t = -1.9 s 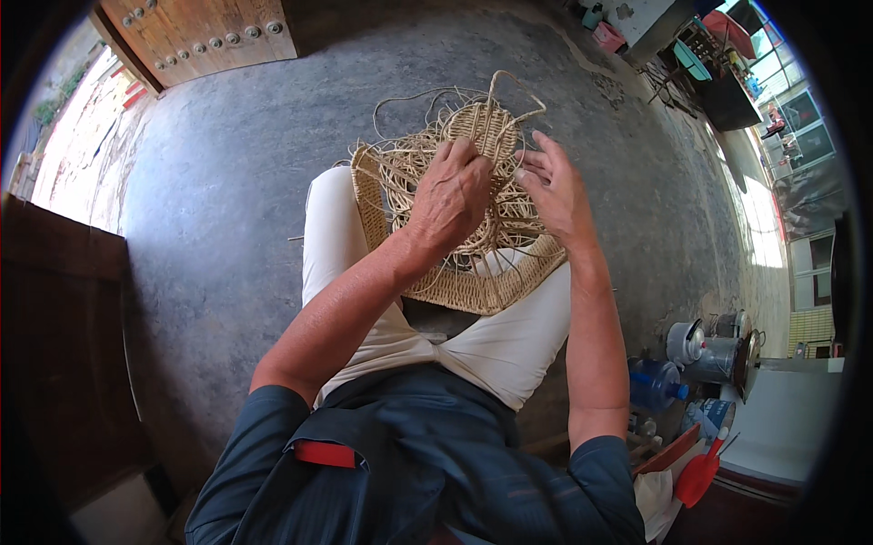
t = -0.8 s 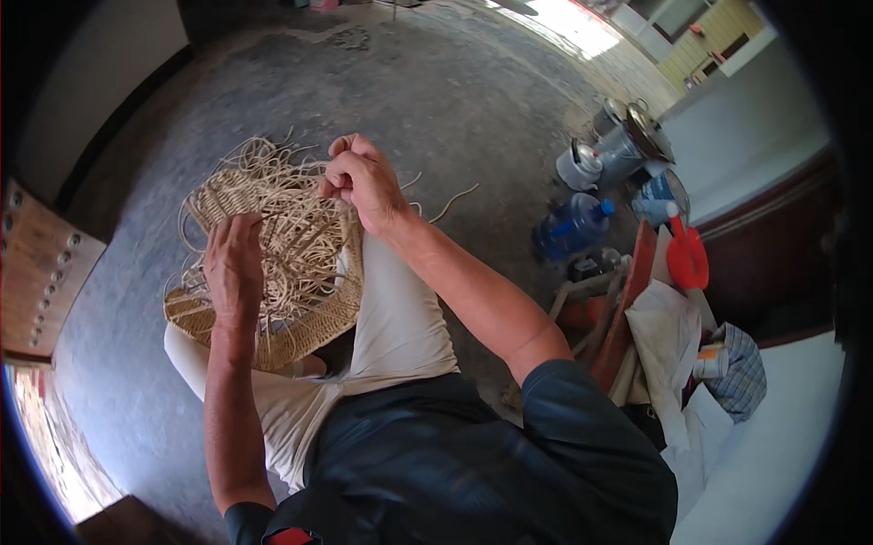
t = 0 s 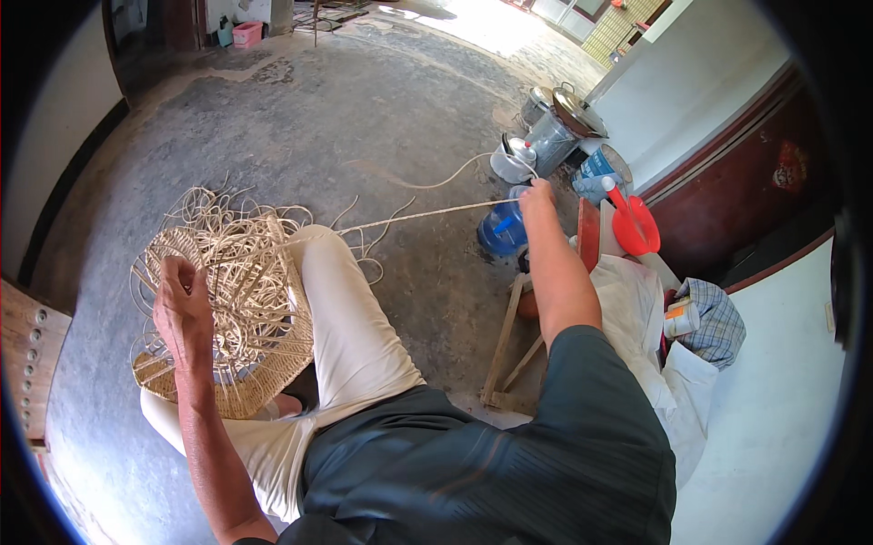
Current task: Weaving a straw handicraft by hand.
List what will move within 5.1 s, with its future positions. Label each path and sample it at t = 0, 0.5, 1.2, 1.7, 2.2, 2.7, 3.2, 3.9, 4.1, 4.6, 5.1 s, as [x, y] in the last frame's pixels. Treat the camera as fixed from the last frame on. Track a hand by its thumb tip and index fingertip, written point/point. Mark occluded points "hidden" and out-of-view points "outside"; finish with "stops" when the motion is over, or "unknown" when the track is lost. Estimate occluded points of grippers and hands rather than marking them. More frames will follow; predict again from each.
long straw weaving cord: [436, 211] [393, 226] [139, 329] [168, 470] [186, 361] [206, 377] [197, 379] [239, 327] [243, 302] [240, 268] [243, 306]
left hand: [201, 266]/[191, 270] [193, 258]/[185, 244] [127, 388]/[119, 371] outside [144, 369]/[136, 355] [155, 375]/[159, 379] [150, 360]/[158, 370] [229, 345]/[247, 356] [233, 319]/[249, 334] [217, 295]/[208, 279] [206, 308]/[203, 305]
right hand: [531, 174]/[533, 178] [419, 188]/[427, 177] [209, 284]/[199, 277] [210, 259]/[214, 254] [210, 259]/[217, 256] [236, 276]/[241, 275] [226, 273]/[230, 271] [240, 273]/[240, 264] [243, 282]/[245, 275] [236, 289]/[239, 278] [242, 295]/[241, 279]

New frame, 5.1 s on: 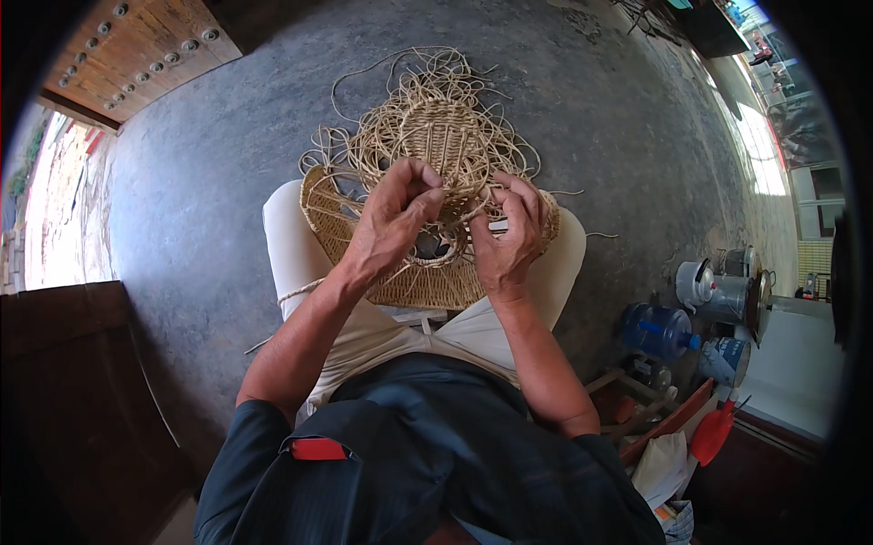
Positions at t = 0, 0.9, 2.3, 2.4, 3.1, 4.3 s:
woven straw handicraft: [434, 221] [423, 227] [426, 204] [426, 205] [434, 207] [433, 227]
long straw weaving cord: [464, 215] [444, 212] [414, 210] [415, 209] [387, 202] [296, 233]
left hand: [440, 192]/[436, 184] [450, 110]/[452, 100] [377, 186]/[381, 158] [371, 181]/[374, 159] [377, 160]/[378, 124] [193, 277]/[201, 286]
right hand: [472, 206]/[484, 193] [434, 230]/[453, 175] [408, 228]/[406, 189] [406, 229]/[405, 188] [400, 223]/[406, 184] [416, 184]/[427, 182]

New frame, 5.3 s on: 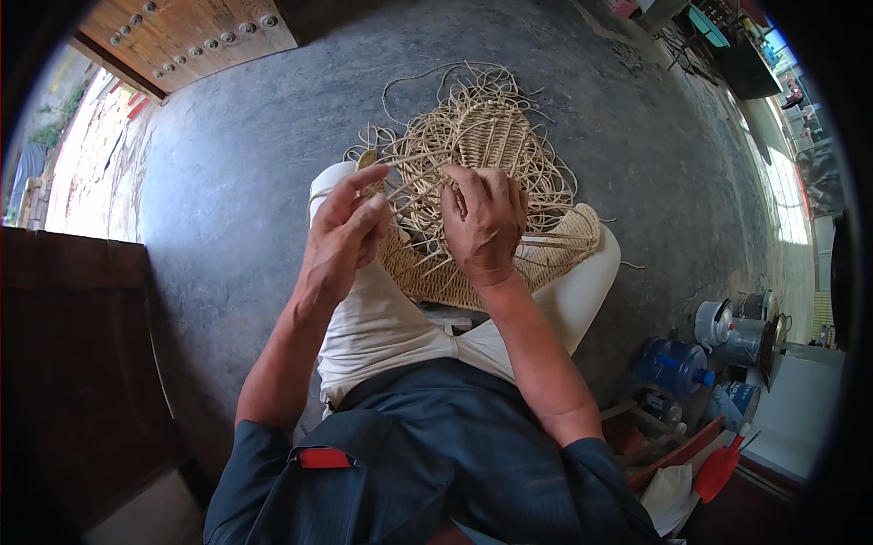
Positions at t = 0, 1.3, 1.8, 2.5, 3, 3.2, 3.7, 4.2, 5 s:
long straw weaving cord: [409, 177] [403, 172] [399, 168] [403, 169] [499, 169] [523, 182] [645, 53] [544, 113] [542, 110]
left hand: [382, 194]/[386, 174] [480, 163]/[469, 167] [488, 192]/[486, 180] [485, 194]/[482, 182] [490, 197]/[481, 176] [481, 199]/[486, 173] [502, 184]/[502, 173] [502, 196]/[506, 181] [504, 200]/[508, 183]
right hand: [448, 186]/[453, 178] [500, 150]/[507, 148] [507, 176]/[516, 160] [494, 183]/[507, 184] [505, 180]/[516, 177] [555, 199]/[558, 194] [672, 182]/[687, 162] [524, 174]/[541, 124] [535, 178]/[559, 141]

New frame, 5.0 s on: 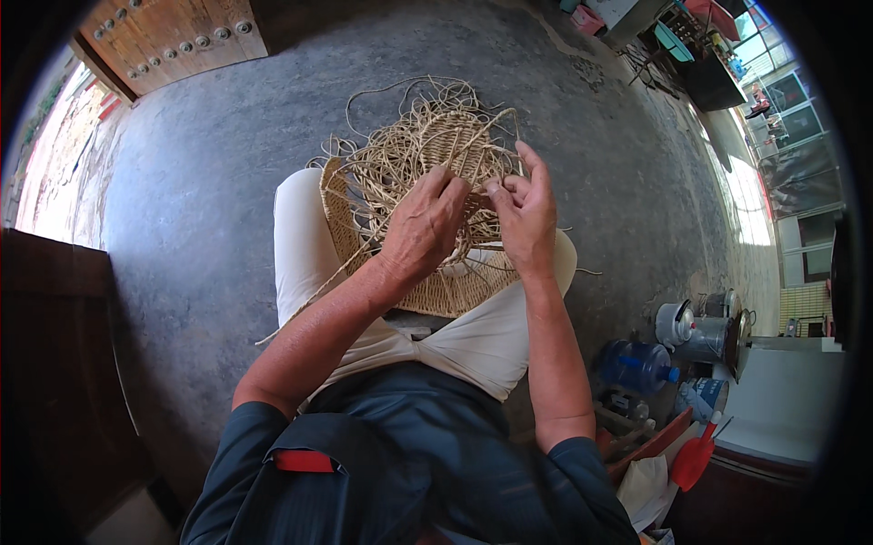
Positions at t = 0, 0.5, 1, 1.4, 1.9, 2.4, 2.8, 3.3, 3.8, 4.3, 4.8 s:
long straw weaving cord: [498, 120] [593, 209] [596, 299] [553, 231] [380, 172] [243, 228] [424, 238] [497, 220] [460, 216] [449, 215] [458, 213]
left hand: [459, 206]/[464, 190] [482, 208]/[490, 199] [489, 192]/[492, 181] [493, 185]/[497, 167] [323, 181]/[330, 164] [109, 250]/[112, 247] [370, 271]/[375, 253] [474, 193]/[480, 170] [443, 190]/[439, 182] [450, 115]/[448, 111] [435, 163]/[424, 129]
right hand: [489, 184]/[513, 149] [639, 238]/[647, 224] [674, 347]/[672, 349] [610, 277]/[622, 265] [464, 205]/[470, 188] [483, 197]/[490, 194] [491, 197]/[498, 194] [491, 196]/[491, 195] [484, 210]/[491, 197] [454, 224]/[463, 178] [447, 218]/[459, 178]

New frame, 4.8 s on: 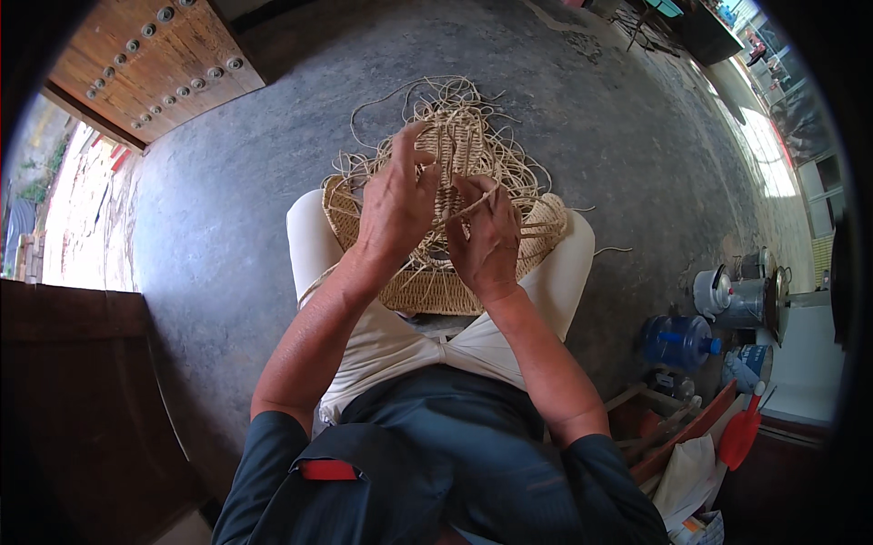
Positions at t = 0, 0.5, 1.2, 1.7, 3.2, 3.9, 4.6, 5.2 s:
long straw weaving cord: [464, 211] [470, 217] [451, 213] [447, 214] [396, 171] [396, 197] [241, 221] [448, 197]
left hand: [431, 165]/[415, 133] [451, 173]/[430, 122] [411, 153]/[412, 146] [396, 172]/[397, 131] [375, 169]/[374, 157] [381, 170]/[380, 149] [106, 246]/[110, 236] [425, 180]/[419, 178]
right hand: [455, 217]/[459, 176] [451, 215]/[458, 179] [431, 214]/[423, 178] [425, 203]/[419, 177] [425, 175]/[435, 177] [418, 193]/[423, 184] [410, 189]/[413, 184] [461, 171]/[468, 170]

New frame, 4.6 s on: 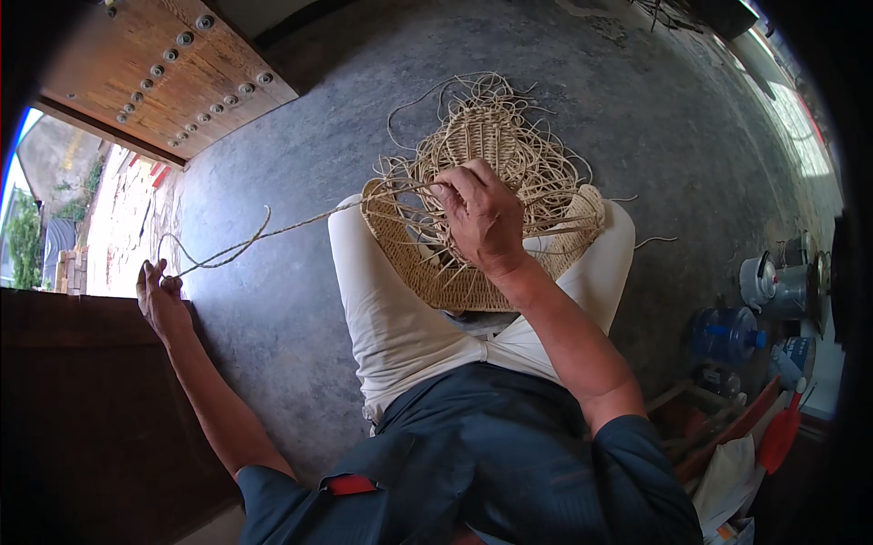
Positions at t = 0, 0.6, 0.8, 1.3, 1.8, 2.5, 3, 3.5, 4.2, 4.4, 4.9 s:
woven straw handicraft: [480, 225] [478, 225] [479, 223] [479, 226] [479, 226] [479, 225] [485, 227] [484, 226] [513, 213] [512, 209] [521, 202]
long straw weaving cord: [280, 230] [480, 194] [483, 177] [478, 176] [474, 176] [486, 176] [585, 118] [572, 58] [535, 66] [517, 46] [551, 118]
left hand: [150, 261]/[154, 252] [456, 178]/[450, 176] [466, 170]/[452, 175] [467, 187]/[466, 183] [485, 184]/[488, 175] [428, 179]/[433, 166] [485, 197]/[498, 173] [493, 190]/[494, 176] [520, 183]/[513, 176] [525, 184]/[518, 177] [549, 187]/[541, 179]
right hand: [441, 188]/[443, 183] [490, 167]/[498, 165] [484, 150]/[489, 145] [498, 171]/[499, 149] [486, 176]/[497, 158] [506, 175]/[512, 173] [648, 118]/[647, 114] [583, 162]/[596, 129] [530, 149]/[527, 124] [534, 146]/[533, 126] [608, 150]/[605, 141]

